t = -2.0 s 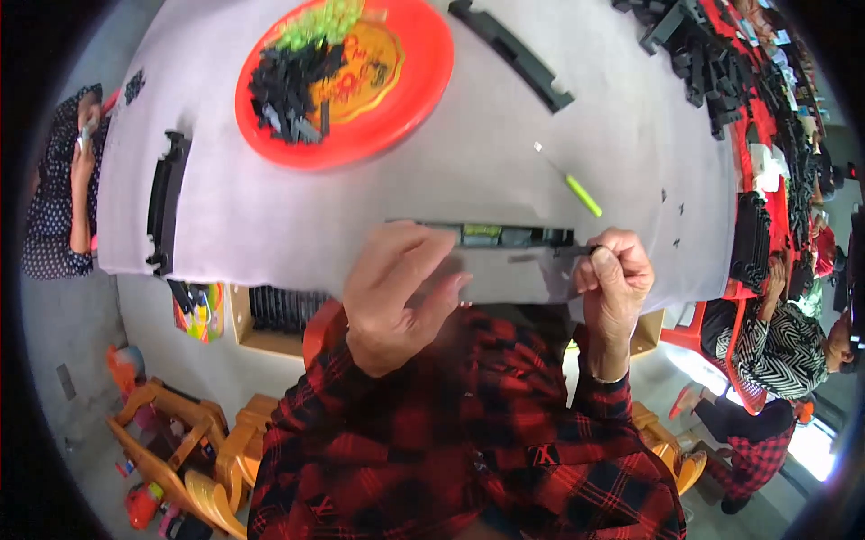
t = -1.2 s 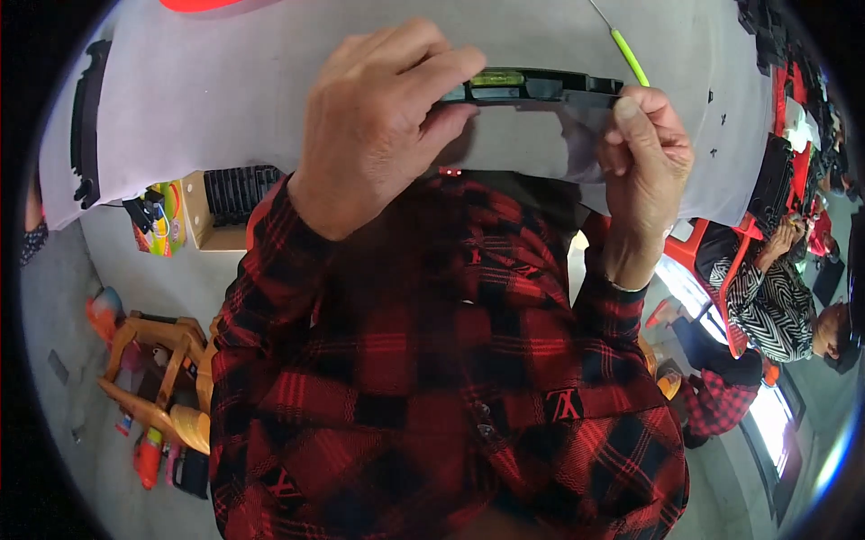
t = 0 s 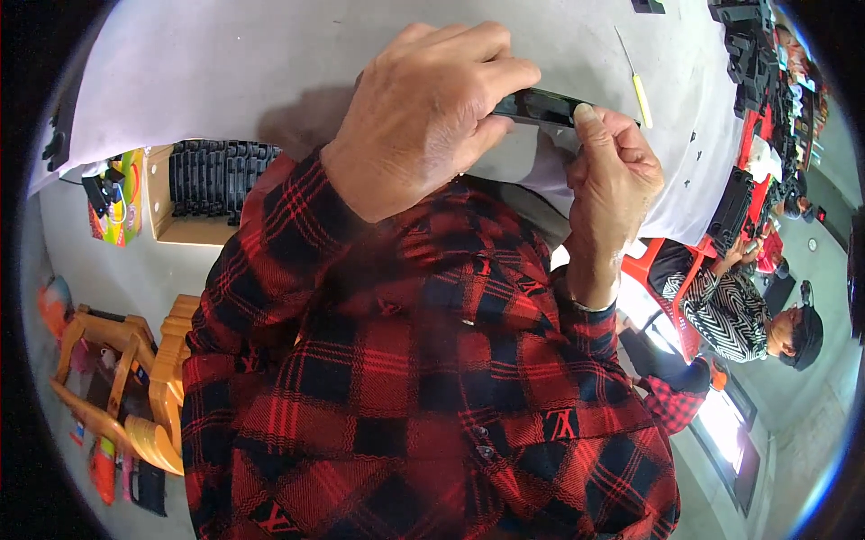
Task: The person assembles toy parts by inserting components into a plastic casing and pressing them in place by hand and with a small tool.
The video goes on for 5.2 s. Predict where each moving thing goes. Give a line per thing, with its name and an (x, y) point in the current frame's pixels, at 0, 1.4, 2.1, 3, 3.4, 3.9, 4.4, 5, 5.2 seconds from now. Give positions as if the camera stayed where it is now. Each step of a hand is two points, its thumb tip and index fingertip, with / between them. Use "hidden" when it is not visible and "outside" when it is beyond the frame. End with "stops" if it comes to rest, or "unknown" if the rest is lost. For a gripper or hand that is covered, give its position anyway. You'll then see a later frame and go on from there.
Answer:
long black plastic casing: (503, 103) (528, 98) (534, 93) (540, 86) (536, 88) (538, 86) (544, 83) stops
left hand: (498, 122)/(531, 77) (466, 110)/(531, 102) (481, 108)/(540, 104) (508, 111)/(545, 97) (511, 108)/(542, 96) (508, 107)/(542, 94) (513, 97)/(544, 92) (516, 98)/(547, 95) (512, 98)/(546, 88)
right hand: (586, 107)/(576, 118) (570, 107)/(570, 109) (526, 134)/(565, 98) (550, 132)/(551, 99) (551, 123)/(553, 107) (566, 119)/(556, 103) (585, 106)/(573, 94) (623, 60)/(628, 58) (640, 65)/(634, 63)

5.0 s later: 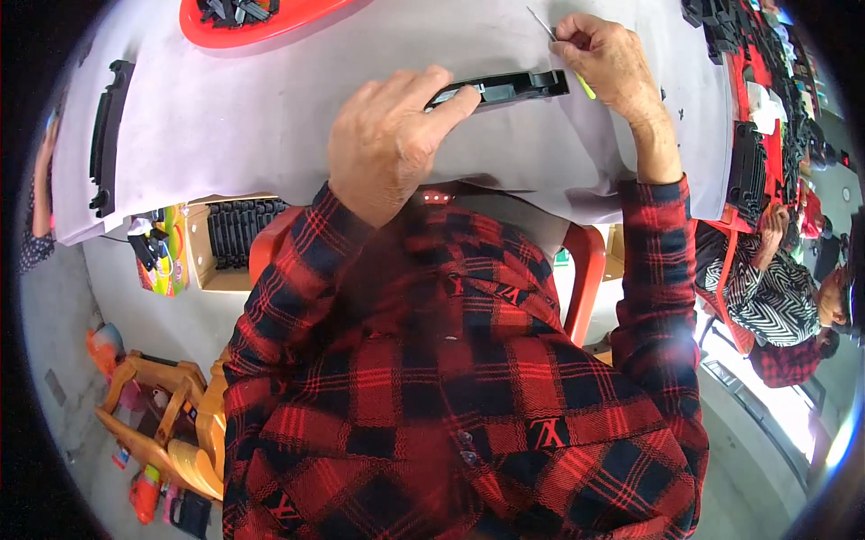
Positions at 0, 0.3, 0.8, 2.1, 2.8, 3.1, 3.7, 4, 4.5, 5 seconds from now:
small green-handled screwdriver: (566, 53) (581, 56) (559, 50) (521, 55) (553, 51) (556, 60) (538, 61) (539, 61) (524, 62) (540, 64)
right hand: (559, 44)/(564, 40) (576, 42)/(572, 42) (605, 7)/(603, 33) outside/(527, 61) outside/(579, 40) (633, 6)/(597, 60) (614, 2)/(575, 59) (603, 1)/(567, 58) (565, 4)/(531, 67) (612, 12)/(577, 67)

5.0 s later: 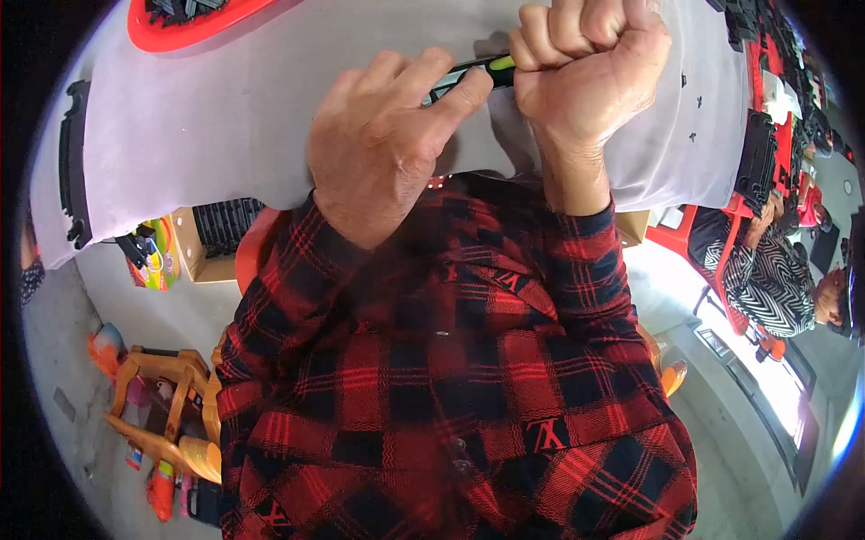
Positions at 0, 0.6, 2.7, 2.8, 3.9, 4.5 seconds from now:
small green-handled screwdriver: (566, 47) (566, 46) (571, 50) (570, 49) (552, 45) (587, 43)
right hand: outside/(607, 53) outside/(610, 55) (669, 20)/(628, 69) (664, 13)/(619, 63) outside/(563, 37) outside/(617, 49)

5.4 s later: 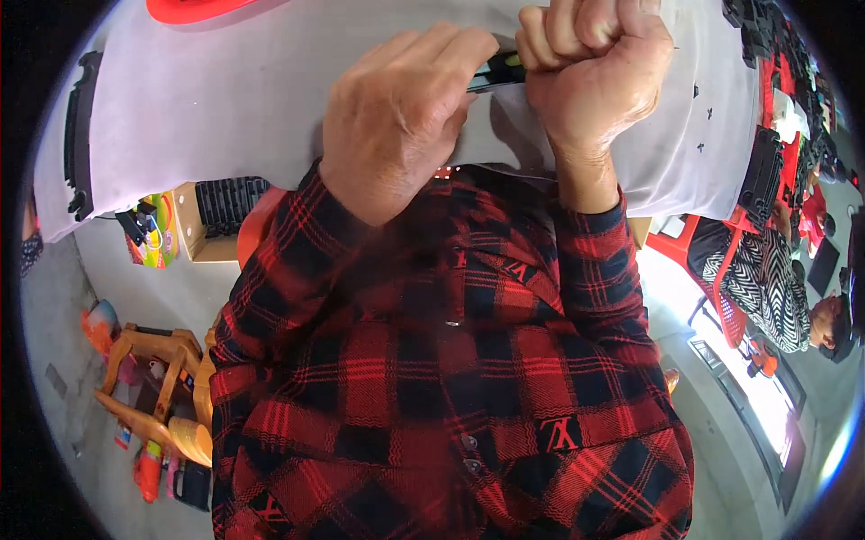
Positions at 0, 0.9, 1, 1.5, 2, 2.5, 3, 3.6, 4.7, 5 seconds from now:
small green-handled screwdriver: (578, 43) (592, 47) (601, 49) (611, 50) (594, 42) (589, 47) (593, 48) stops
left hand: (458, 86)/(483, 59) (478, 86)/(492, 48) (474, 88)/(488, 51) (465, 87)/(481, 50) (463, 91)/(501, 67) (468, 100)/(494, 80) (465, 97)/(498, 78) (457, 94)/(509, 67) (463, 90)/(501, 67) (462, 90)/(500, 67)
right hand: outside/(603, 56) (682, 17)/(632, 54) (678, 9)/(626, 49) (701, 13)/(652, 58) (700, 18)/(632, 58) (674, 8)/(619, 55) (680, 11)/(621, 60) (698, 29)/(635, 68) (681, 12)/(622, 59) (690, 27)/(648, 66)

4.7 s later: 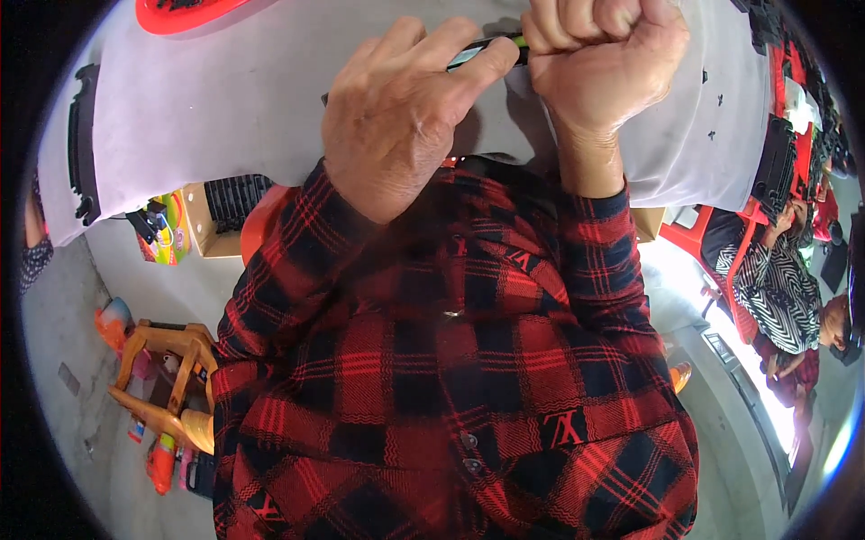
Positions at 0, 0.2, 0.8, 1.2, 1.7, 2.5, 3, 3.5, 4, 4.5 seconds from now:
small green-handled screwdriver: (591, 28) (595, 29) (588, 30) (587, 27) (575, 27) (614, 36) (590, 31) (586, 27) stops
right hand: outside/(621, 42) (693, 8)/(650, 49) outside/(624, 38) outside/(618, 38) outside/(587, 31) (700, 21)/(661, 57) outside/(617, 51) outside/(613, 38) (696, 26)/(639, 62) outside/(594, 41)

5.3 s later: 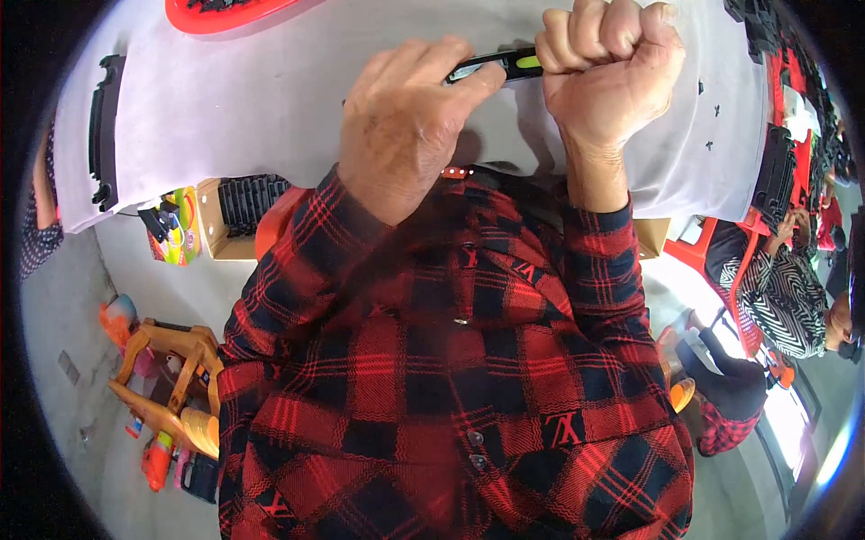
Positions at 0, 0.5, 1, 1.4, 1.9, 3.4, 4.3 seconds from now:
long black plastic casing: (473, 69) (476, 67) (455, 73) (455, 71) (456, 72) (427, 79) (452, 71)
small green-handled screwdriver: (595, 50) (583, 39) (675, 18) (642, 53) (642, 53) (642, 53) hidden
left hand: (453, 98)/(493, 71) (455, 96)/(495, 70) (411, 105)/(405, 45) (418, 101)/(412, 62) (423, 102)/(414, 64) (435, 105)/(407, 66) (421, 112)/(400, 72)
right hand: (674, 10)/(621, 60) outside/(607, 47) (660, 3)/(658, 12) (558, 55)/(556, 41) (496, 104)/(516, 62) (471, 104)/(449, 80) (613, 53)/(608, 47)

